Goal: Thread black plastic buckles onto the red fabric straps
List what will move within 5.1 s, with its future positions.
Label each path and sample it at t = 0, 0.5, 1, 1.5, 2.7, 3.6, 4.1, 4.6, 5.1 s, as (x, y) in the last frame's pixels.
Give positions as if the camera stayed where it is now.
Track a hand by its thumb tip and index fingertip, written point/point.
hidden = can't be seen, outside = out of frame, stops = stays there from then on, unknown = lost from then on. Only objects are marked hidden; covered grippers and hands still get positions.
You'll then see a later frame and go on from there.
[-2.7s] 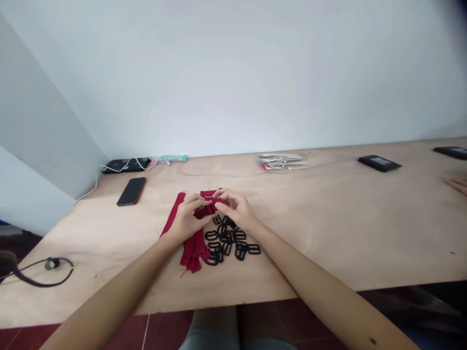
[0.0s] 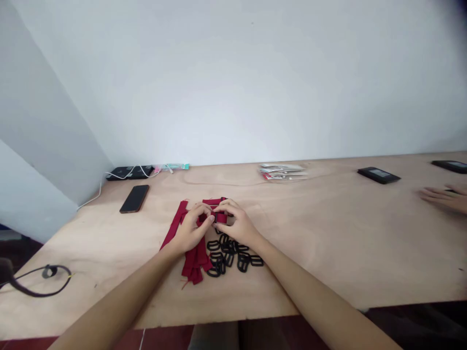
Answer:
red fabric strap: (207, 219) (212, 209) (214, 212) (218, 212) stops
black plastic buckle: (216, 219) (225, 205) (229, 207) stops
red fabric strap: hidden (199, 236) (198, 229) (192, 215) (205, 216) (218, 219) (221, 218) (217, 217) (210, 222)
black plastic buckle: hidden hidden (229, 230) (227, 228) (215, 218) (210, 225) (210, 222) (210, 216) (214, 219)
left hand: (213, 214)/(211, 221) (204, 203)/(201, 206) (201, 221)/(196, 217) (193, 214)/(196, 204) (210, 219)/(213, 225) (217, 232)/(215, 217) (214, 229)/(217, 215) (213, 221)/(210, 200) (214, 225)/(213, 198)
right hand: (214, 224)/(213, 213) (224, 208)/(226, 201) (227, 207)/(226, 204) (220, 232)/(218, 228) (220, 215)/(220, 212) (223, 212)/(225, 216) (228, 205)/(229, 203) (221, 215)/(220, 212) (219, 217)/(215, 215)

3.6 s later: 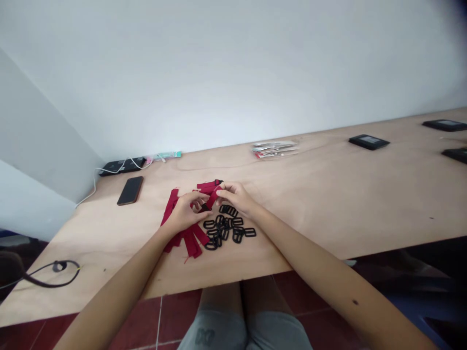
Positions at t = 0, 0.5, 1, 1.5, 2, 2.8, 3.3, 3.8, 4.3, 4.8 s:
red fabric strap: (210, 199) (213, 198) (209, 197) (203, 203) (203, 201) (208, 197) (205, 203) (192, 203) stops
black plastic buckle: hidden hidden hidden hidden hidden (208, 224) (208, 224) (209, 224) (207, 217) (213, 194)
left hand: (211, 212)/(209, 199) (208, 209)/(210, 197) (207, 202)/(202, 183) (208, 206)/(204, 180) (208, 205)/(209, 188) (204, 205)/(210, 191) (203, 211)/(214, 203) (201, 198)/(202, 201) (200, 196)/(205, 191) (202, 194)/(204, 192)
right hand: (215, 193)/(217, 196) (219, 185)/(220, 184) (214, 196)/(213, 194) (212, 198)/(209, 196) (212, 201)/(211, 191) (213, 195)/(220, 199) (210, 203)/(211, 204) (208, 228)/(210, 221) (208, 219)/(210, 216) (214, 194)/(215, 187)

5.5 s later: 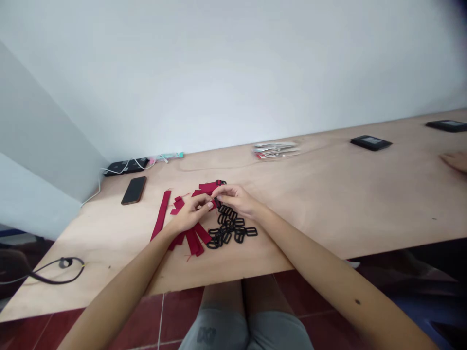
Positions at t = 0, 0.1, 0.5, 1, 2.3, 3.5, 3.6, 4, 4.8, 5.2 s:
red fabric strap: (201, 203) (202, 203) (202, 200) (204, 202) (214, 196) (213, 196) (213, 196) (207, 198) (202, 200) (203, 203)
left hand: (213, 203)/(214, 207) (213, 204)/(213, 208) (211, 198)/(210, 202) (213, 206)/(211, 195) (214, 206)/(212, 196) (213, 203)/(210, 193) (213, 204)/(210, 193) (212, 204)/(212, 194) (213, 204)/(212, 194) (215, 209)/(214, 199)
right hand: (217, 199)/(214, 197) (216, 200)/(213, 197) (212, 197)/(214, 200) (209, 201)/(214, 204) (219, 191)/(219, 185) (215, 194)/(215, 193) stops

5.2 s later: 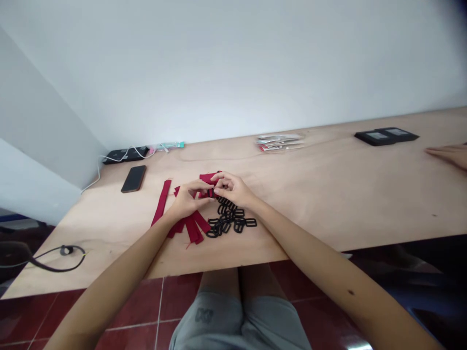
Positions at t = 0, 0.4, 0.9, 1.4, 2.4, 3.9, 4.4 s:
red fabric strap: (204, 193) (205, 190) (205, 191) (204, 194) (207, 186) (217, 183) (214, 181)
black plastic buckle: (204, 193) hidden hidden hidden hidden (205, 189) (195, 186)
black plastic buckle: (212, 193) (211, 190) (212, 191) (213, 194) (213, 188) (212, 190) (223, 186)
left hand: (216, 200)/(214, 189) (214, 195)/(211, 184) (215, 197)/(212, 186) (213, 199)/(212, 190) (214, 195)/(209, 184) (212, 194)/(207, 185) (201, 193)/(207, 178)
right hand: (213, 192)/(213, 182) (214, 187)/(213, 179) (214, 190)/(212, 180) (213, 192)/(210, 185) (214, 188)/(211, 177) (224, 179)/(223, 182) (232, 173)/(235, 175)

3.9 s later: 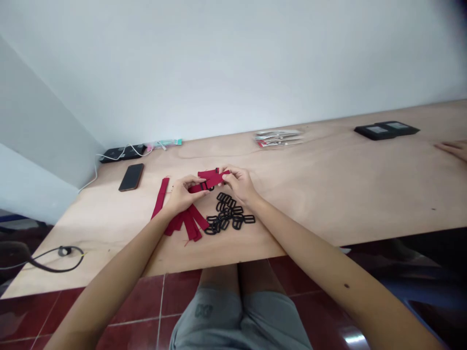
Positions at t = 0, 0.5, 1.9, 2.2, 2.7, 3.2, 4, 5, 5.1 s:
red fabric strap: (215, 181) (212, 178) (199, 187) stops
black plastic buckle: (203, 187) (193, 184) (206, 185) (207, 188) stops
black plastic buckle: (210, 188) (221, 183) (213, 187) (213, 189) hidden hidden hidden hidden hidden
left hand: (209, 191)/(205, 182) (199, 191)/(204, 175) (211, 191)/(208, 182) stops
right hand: (221, 177)/(221, 179) (230, 170)/(233, 172) (211, 185)/(212, 183) stops

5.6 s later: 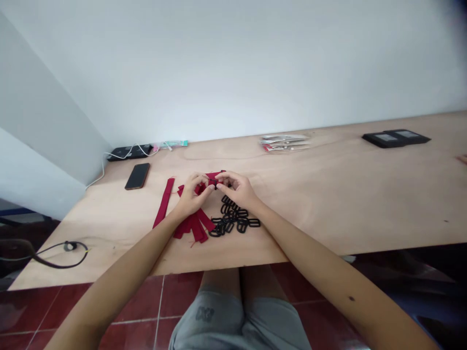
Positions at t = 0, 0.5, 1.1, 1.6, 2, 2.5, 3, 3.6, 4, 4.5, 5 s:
red fabric strap: (207, 183) (212, 180) (212, 188) (211, 192) (211, 192) (211, 192) (211, 192) hidden hidden hidden hidden
black plastic buckle: (215, 185) (222, 180) (223, 185) (223, 192) hidden hidden hidden hidden hidden hidden (223, 191)
black plastic buckle: hidden (228, 182) (229, 184) (228, 192) hidden hidden hidden hidden hidden hidden (228, 191)
red fabric strap: hidden (187, 218) (187, 218) (180, 213) (185, 205) (186, 204) (187, 203) (196, 196) (199, 194) (205, 194) (221, 181)
black plastic buckle: hidden (226, 200) (226, 200) (226, 200) (226, 200) (223, 205) (218, 202) (217, 189) (215, 189) stops
left hand: (213, 185)/(208, 189) (205, 178)/(201, 184) (201, 190)/(202, 184) (192, 191)/(197, 186) (190, 188)/(194, 181) (191, 187)/(197, 178) (202, 191)/(208, 187) (214, 190)/(213, 189) (213, 189)/(209, 187) (215, 196)/(215, 186) (214, 196)/(215, 187)
right hand: (216, 185)/(215, 179) (220, 185)/(219, 176) (221, 188)/(222, 185) (221, 195)/(222, 193) (220, 191)/(223, 195) (219, 200)/(220, 202) (219, 201)/(220, 202) (218, 188)/(218, 186) (217, 190)/(217, 187) (215, 192)/(220, 193) (233, 170)/(236, 172)

